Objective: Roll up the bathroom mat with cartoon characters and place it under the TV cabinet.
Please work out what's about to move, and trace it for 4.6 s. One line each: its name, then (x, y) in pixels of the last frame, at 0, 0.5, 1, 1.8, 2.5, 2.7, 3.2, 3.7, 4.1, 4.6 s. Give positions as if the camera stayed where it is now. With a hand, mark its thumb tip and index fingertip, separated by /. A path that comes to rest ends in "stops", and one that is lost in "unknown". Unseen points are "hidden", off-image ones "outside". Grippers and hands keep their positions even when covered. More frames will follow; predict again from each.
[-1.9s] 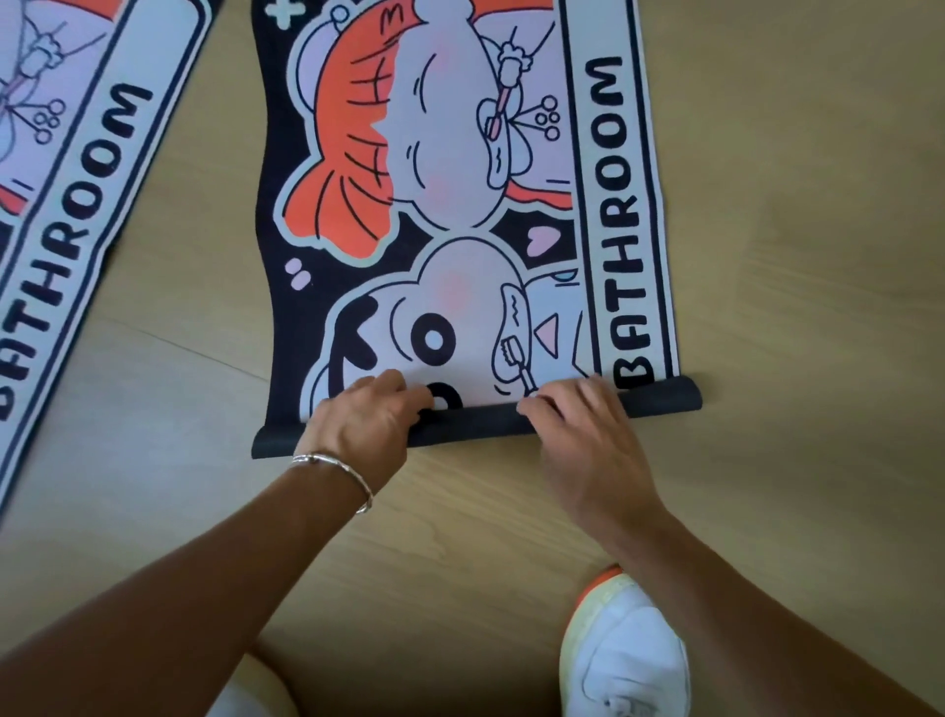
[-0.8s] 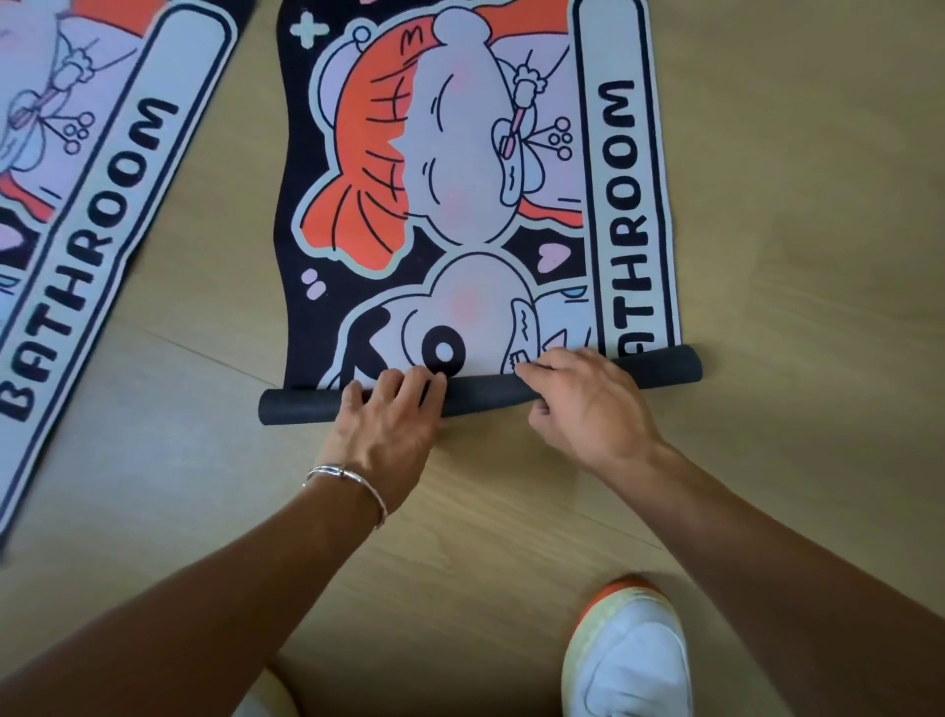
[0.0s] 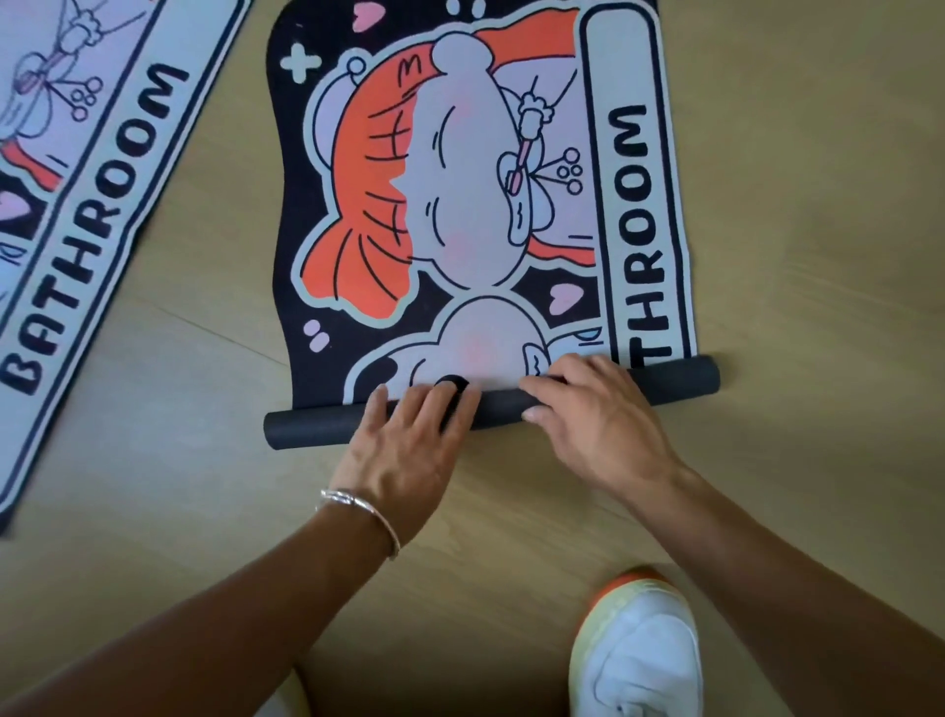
black cartoon bathroom mat: (480, 214) (480, 205) (484, 196) (475, 208) (478, 252) (475, 242) (468, 303) (468, 290) (468, 281) (467, 263)
left hand: (418, 458)/(465, 380) (429, 401)/(473, 333) (410, 380)/(444, 351) (417, 419)/(445, 336) (415, 394)/(456, 351) (397, 421)/(422, 349) (418, 435)/(450, 387) (391, 396)/(429, 359) (367, 409)/(383, 353) (380, 342)/(411, 278)
right hand: (526, 405)/(520, 377) (508, 406)/(519, 344) (508, 391)/(521, 350) (495, 369)/(515, 300) (466, 412)/(494, 332) (459, 347)/(487, 280) (481, 428)/(496, 387) (470, 383)/(478, 336) (448, 344)/(468, 327) (478, 326)/(470, 280)

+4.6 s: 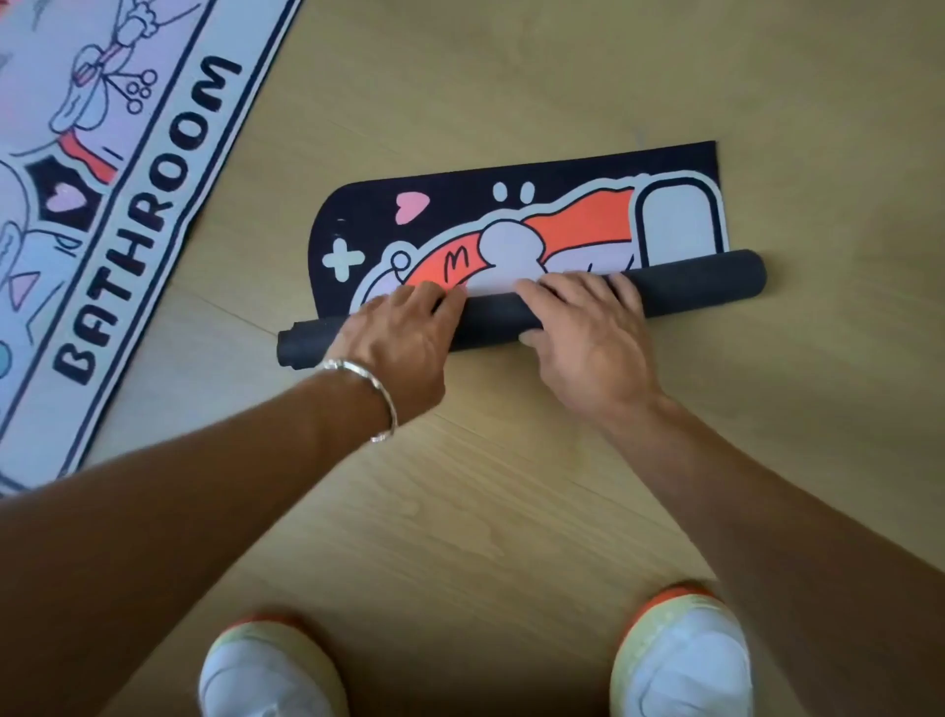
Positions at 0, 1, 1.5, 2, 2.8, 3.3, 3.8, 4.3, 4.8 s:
black cartoon bathroom mat: (520, 263) (503, 344) (489, 331) (487, 347) hidden hidden hidden hidden hidden
left hand: (428, 343)/(461, 278) (461, 373)/(465, 335) (453, 347)/(470, 300) (445, 355)/(463, 282) unknown
right hand: (527, 329)/(520, 280) (519, 343)/(532, 317) (505, 280)/(529, 239) (513, 373)/(524, 315) unknown

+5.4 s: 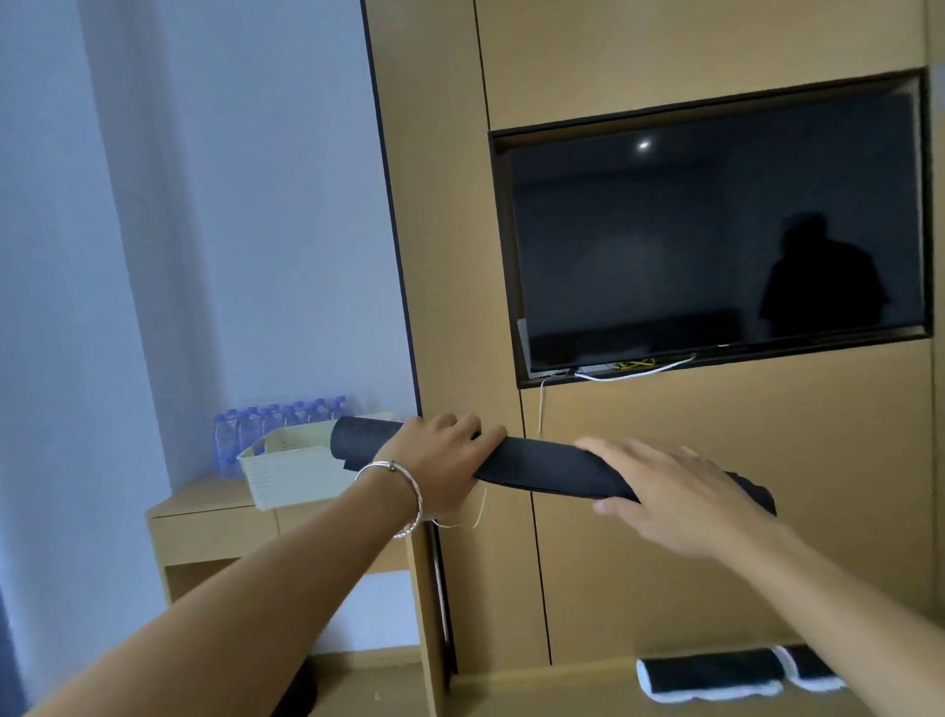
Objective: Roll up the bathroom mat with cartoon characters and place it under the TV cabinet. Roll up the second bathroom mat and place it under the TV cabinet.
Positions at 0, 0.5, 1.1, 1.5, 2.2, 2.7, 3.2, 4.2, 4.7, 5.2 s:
black cartoon bathroom mat: (549, 467) (642, 541) (609, 675) (589, 688) (575, 685) stops
left hand: (482, 458)/(507, 418) (588, 540)/(600, 502) (584, 674)/(589, 652) (570, 692)/(573, 673) (551, 696)/(557, 678) outside (520, 619)/(536, 601) (380, 232)/(386, 234) (102, 242)/(115, 241) outside
right hand: (586, 487)/(571, 425) (702, 556)/(693, 501) (648, 687)/(642, 660) (619, 696)/(621, 683) (608, 703)/(609, 688) outside (593, 613)/(588, 601) (460, 251)/(467, 265) (228, 246)/(236, 261) outside

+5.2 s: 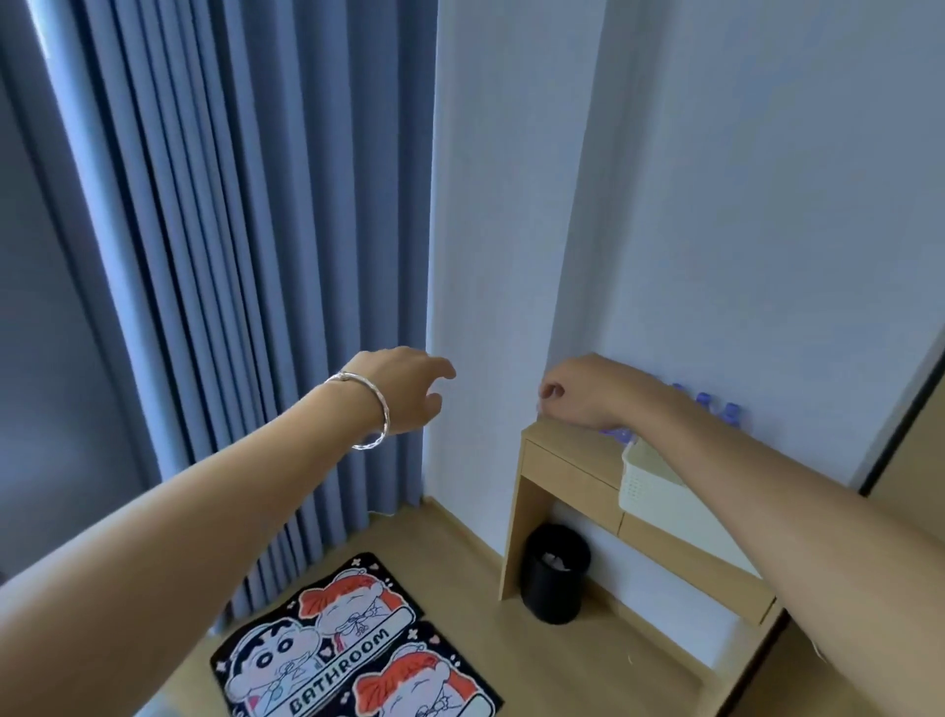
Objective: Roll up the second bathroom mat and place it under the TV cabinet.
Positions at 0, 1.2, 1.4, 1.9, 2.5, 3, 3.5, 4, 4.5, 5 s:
black cartoon bathroom mat: (413, 684) (413, 684) (413, 684) (413, 684) (413, 684) (413, 684) outside outside outside outside
left hand: (443, 383)/(459, 361) (446, 330)/(456, 326) (477, 391)/(488, 389) (449, 625)/(462, 624) outside outside outside outside outside outside
right hand: (538, 400)/(540, 401) (499, 363)/(499, 370) (525, 428)/(530, 439) (493, 662)/(495, 675) outside outside outside outside outside outside

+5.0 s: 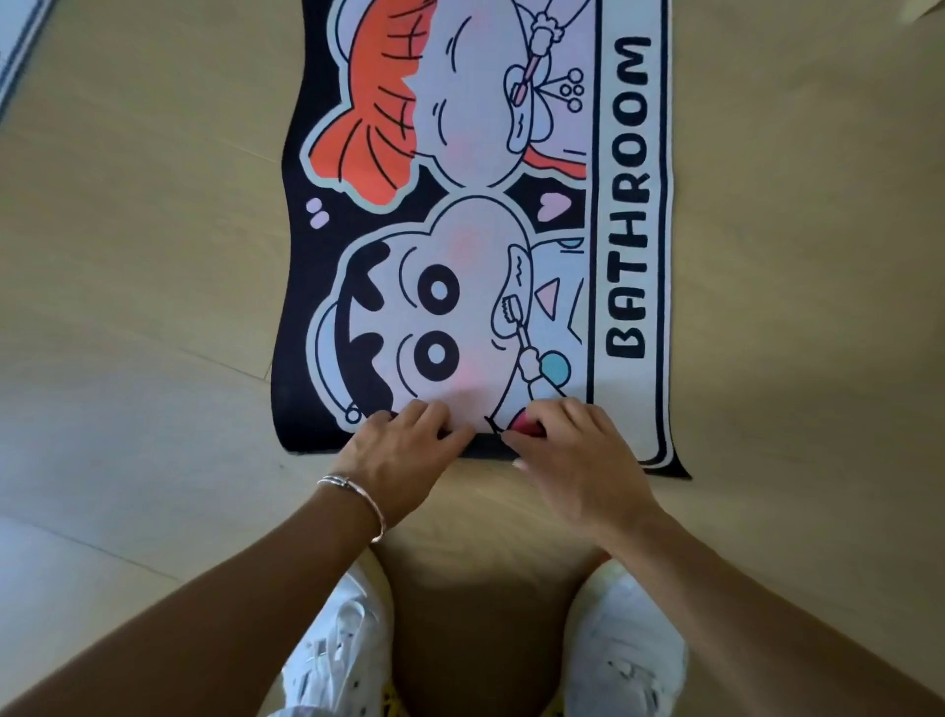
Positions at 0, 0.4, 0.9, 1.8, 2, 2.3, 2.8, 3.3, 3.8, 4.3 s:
black cartoon bathroom mat: (481, 207) (483, 208) (483, 212) (486, 210) (485, 207) (477, 212) (476, 206) (479, 194) (480, 208) (467, 222)
left hand: (419, 460)/(460, 427) (429, 434)/(450, 418) (419, 411)/(438, 402) (408, 390)/(438, 361) (407, 374)/(423, 365) (380, 412)/(402, 400) (426, 418)/(407, 372) (427, 341)/(421, 285) (418, 398)/(464, 369) (396, 448)/(446, 393)
right hand: (523, 470)/(518, 444) (516, 428)/(517, 428) (531, 423)/(535, 421) (546, 438)/(553, 408) (551, 406)/(552, 399) (558, 413)/(557, 397) (525, 393)/(539, 351) (524, 396)/(520, 342) (525, 414)/(508, 374) (498, 412)/(516, 367)

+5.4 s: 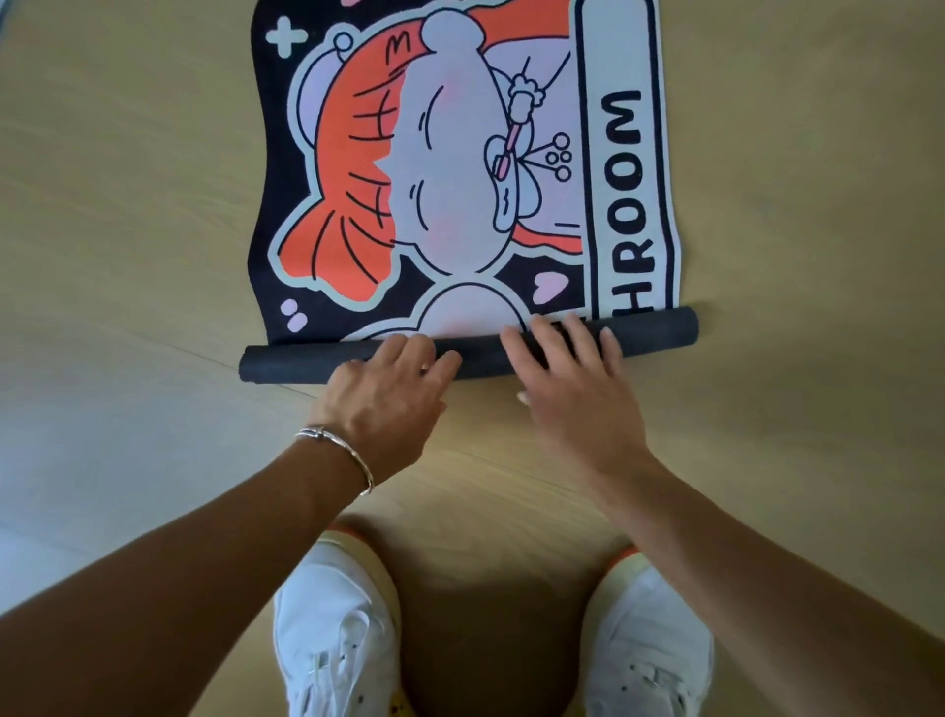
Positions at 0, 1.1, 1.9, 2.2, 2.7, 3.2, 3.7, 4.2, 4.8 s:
black cartoon bathroom mat: (467, 185) (481, 227) (483, 292) (482, 288) (481, 257) (481, 236) (495, 340) (494, 303) (490, 279)
left hand: (444, 396)/(453, 349) (391, 423)/(425, 359) (430, 426)/(450, 379) (379, 460)/(403, 400) (398, 396)/(418, 342) (420, 326)/(425, 266) (418, 397)/(430, 342) (454, 339)/(457, 242) (436, 305)/(459, 225)
right hand: (541, 409)/(521, 337) (491, 342)/(519, 310) (480, 481)/(484, 410) (476, 433)/(486, 383) (460, 344)/(468, 291) (497, 314)/(493, 268) (468, 445)/(511, 349) (499, 383)/(528, 293) (494, 294)/(514, 238)

